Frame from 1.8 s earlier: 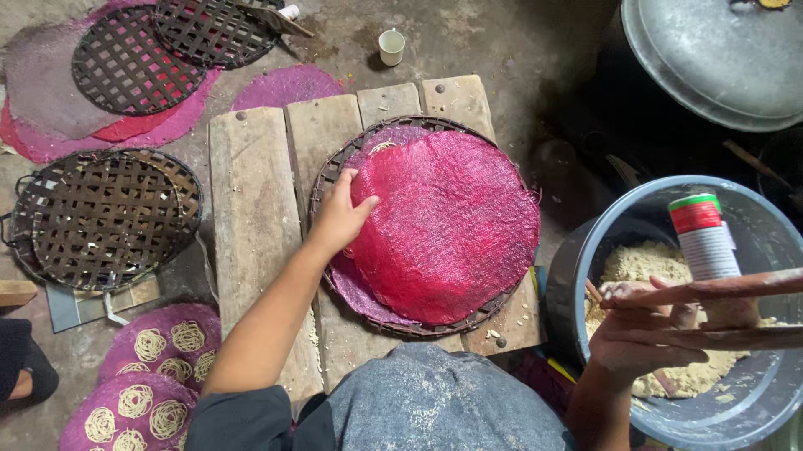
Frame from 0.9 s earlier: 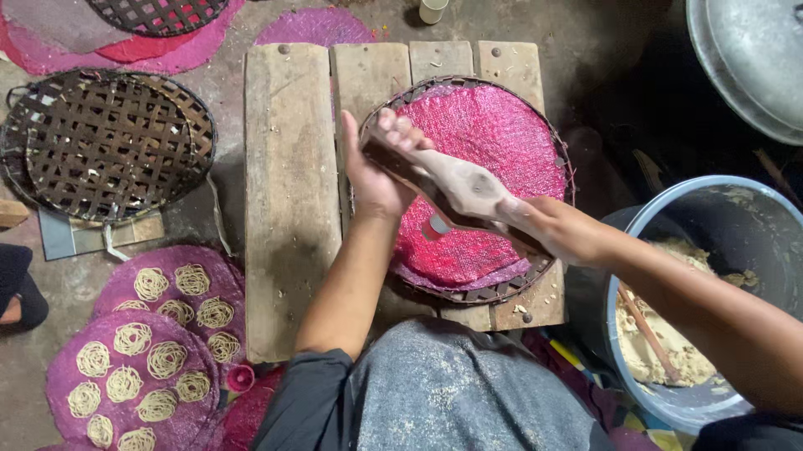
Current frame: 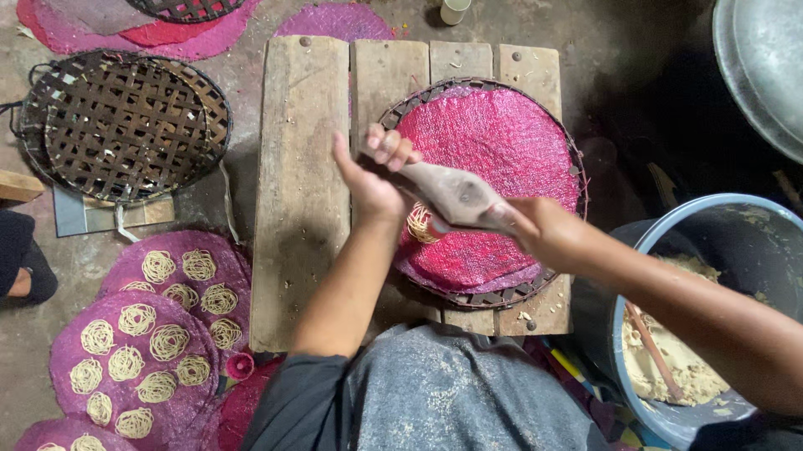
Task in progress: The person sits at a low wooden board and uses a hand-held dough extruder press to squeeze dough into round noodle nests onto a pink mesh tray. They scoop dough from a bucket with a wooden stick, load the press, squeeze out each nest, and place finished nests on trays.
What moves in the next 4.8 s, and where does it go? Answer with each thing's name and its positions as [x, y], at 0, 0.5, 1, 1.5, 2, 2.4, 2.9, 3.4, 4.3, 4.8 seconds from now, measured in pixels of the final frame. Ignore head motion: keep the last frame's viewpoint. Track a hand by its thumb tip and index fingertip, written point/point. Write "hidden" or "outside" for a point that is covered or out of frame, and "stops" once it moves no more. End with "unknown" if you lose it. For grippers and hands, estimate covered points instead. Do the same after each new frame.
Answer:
wooden dough extruder press: [457, 198] [470, 170] [486, 160] [551, 167] [595, 181] [631, 199] [645, 323] [701, 428] [680, 324] [691, 344]
wooden stick: [652, 348] [652, 348] [652, 348] [652, 348] [652, 348] [652, 348] [652, 348] [652, 348] [654, 369] [623, 388]
left hand: [335, 134]/[372, 155] [398, 120]/[443, 160] [402, 215]/[425, 191] [406, 210]/[420, 194] [408, 219]/[430, 197] [403, 225]/[418, 203] [653, 358]/[664, 339] [704, 417]/[757, 410] [698, 348]/[717, 319] [704, 364]/[729, 323]
right hand: [497, 210]/[491, 219] [513, 190]/[503, 176] [526, 179]/[506, 175] [599, 199]/[557, 203] [642, 221]/[586, 217] [676, 250]/[625, 257] [677, 399]/[701, 341] outside [624, 373]/[649, 364] [622, 378]/[613, 405]

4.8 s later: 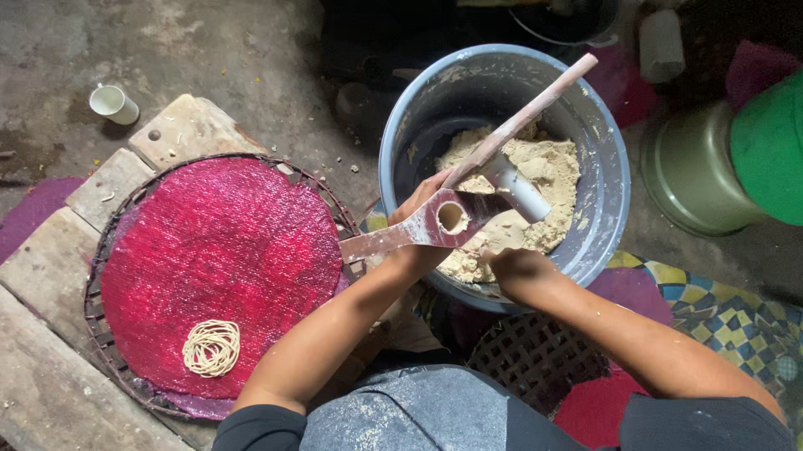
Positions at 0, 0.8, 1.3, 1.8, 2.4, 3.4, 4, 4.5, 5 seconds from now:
bright pink mesh sheet: [220, 276] [220, 276] [220, 276] [220, 276] [220, 276] [220, 276] [220, 276] [221, 267] [173, 303]
round woven bamboo tray: [223, 286] [223, 286] [223, 286] [223, 286] [223, 286] [223, 286] [223, 286] [224, 274] [183, 306]
wooden dough extruder press: [454, 215] [458, 208] [432, 177] [423, 192] [436, 154] [213, 396] [263, 312] [324, 246] [195, 297]
wooden stick: [492, 261] [545, 202] [567, 202] [564, 197] [521, 191] [385, 286] stops
left hand: [479, 219]/[458, 175] [466, 231]/[457, 191] [435, 196]/[432, 160] [440, 217]/[440, 164] [442, 173]/[434, 130] [255, 390]/[231, 358] [224, 361]/[230, 319] [29, 261]/[23, 250] outside
right hand: [484, 256]/[503, 276] [520, 225]/[518, 219] [600, 215]/[597, 210] [576, 215]/[575, 207] [526, 212]/[516, 191] [229, 418]/[172, 434] [330, 361]/[306, 294] [343, 333]/[314, 270] [242, 315]/[246, 308]

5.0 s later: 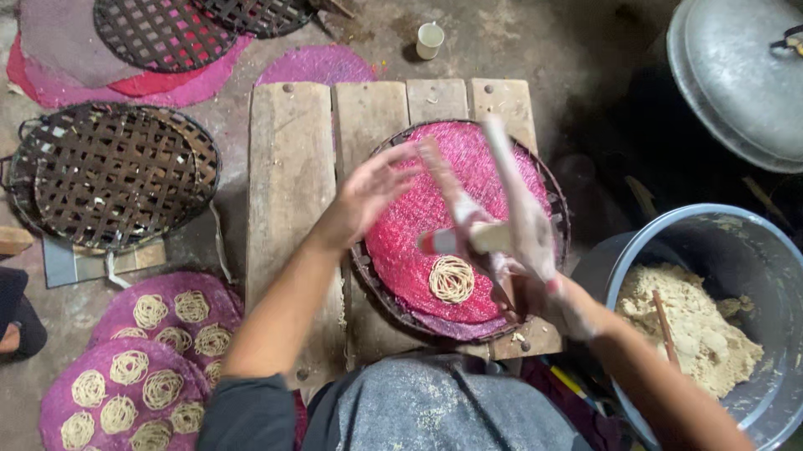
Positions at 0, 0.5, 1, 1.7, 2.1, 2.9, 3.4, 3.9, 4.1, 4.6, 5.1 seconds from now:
wooden dough extruder press: [496, 236] [452, 220] [447, 205] [461, 200] [508, 194] [741, 225] [437, 218] [431, 205] [433, 220] [451, 200] [458, 179]
left hand: [393, 174]/[413, 147] [338, 157]/[360, 152] [340, 137]/[361, 139] [368, 134]/[409, 138] [420, 269]/[416, 208] [583, 214]/[602, 165] [308, 148]/[342, 165] [301, 140]/[342, 157] [304, 160]/[341, 174] [382, 177]/[404, 186] [388, 222]/[405, 206]
right hand: [551, 280]/[497, 267] [495, 238]/[486, 269] [483, 221]/[493, 256] [496, 220]/[490, 239] [547, 230]/[515, 228] [789, 303]/[683, 269] [474, 231]/[482, 263] [463, 222]/[480, 253] [466, 234]/[480, 270] [481, 216]/[475, 227] [485, 197]/[478, 209]

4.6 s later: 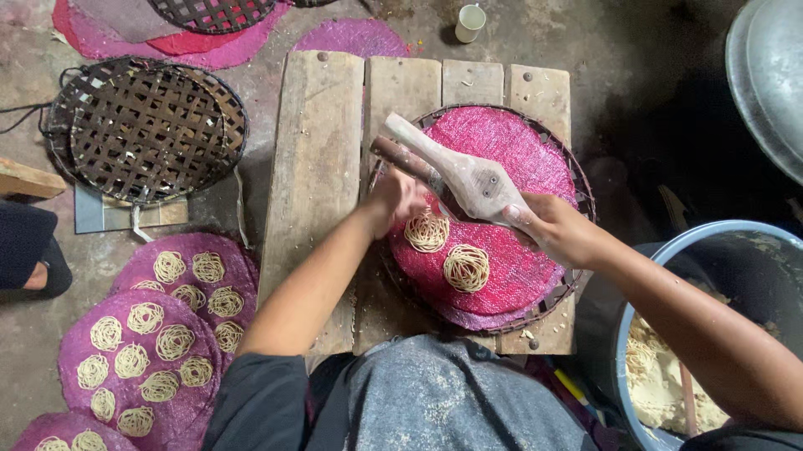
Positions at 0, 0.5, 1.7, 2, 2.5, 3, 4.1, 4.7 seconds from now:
wooden dough extruder press: [477, 188] [486, 167] [462, 141] [476, 121] [498, 115] [555, 162] [572, 319] [685, 448]
left hand: [407, 157]/[428, 170] [409, 204]/[428, 190] [351, 60]/[387, 85] [370, 45]/[400, 58] [440, 111]/[440, 103] [461, 219]/[457, 208] [579, 327]/[628, 302] [685, 425]/[698, 425]
right hand: [506, 208]/[498, 219] [513, 189]/[503, 200] [494, 158]/[493, 176] [506, 140]/[503, 148] [515, 139]/[514, 135] [597, 203]/[554, 202] [581, 373]/[613, 338] outside

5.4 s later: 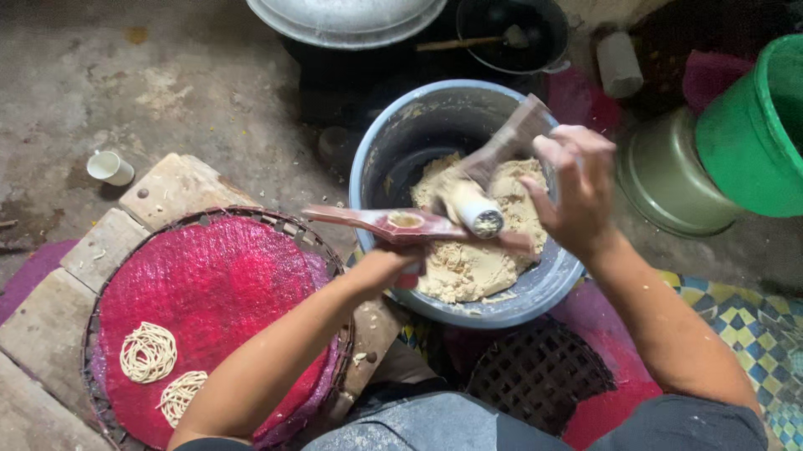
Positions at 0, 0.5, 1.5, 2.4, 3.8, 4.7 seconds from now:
wooden dough extruder press: [420, 223] [402, 231] [390, 225] [409, 214] [409, 172] [238, 331]
wooden stick: [508, 238] [514, 242] [522, 237] [491, 216] [462, 197] hidden
left hand: [426, 257]/[430, 250] [434, 230]/[413, 184] [415, 234]/[411, 188] [425, 229]/[426, 187] [413, 177]/[375, 115] [278, 342]/[273, 311]
right hand: [527, 187]/[537, 160] [494, 248]/[496, 246] [513, 243]/[502, 244] [436, 224]/[439, 226] [460, 211]/[452, 203] [279, 277]/[248, 184]

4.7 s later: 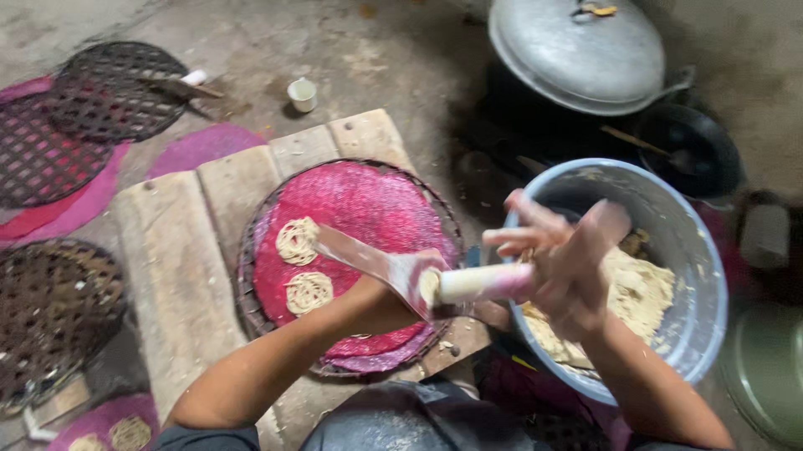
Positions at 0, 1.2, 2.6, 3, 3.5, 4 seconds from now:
round woven bamboo tray: [351, 267] [354, 264] [364, 247] stops
wooden dough extruder press: [445, 284] [502, 280] [313, 256] [323, 245] [322, 242] [340, 237]
left hand: [443, 310]/[447, 284] [314, 156]/[320, 148] [179, 222]/[201, 222] [205, 211]/[229, 210] [201, 210]/[222, 209] [274, 239]/[299, 236]
right hand: [554, 266]/[554, 189] [491, 350]/[479, 318] [364, 260]/[385, 292] [356, 253]/[389, 281] [359, 248]/[379, 263] [366, 249]/[374, 257]

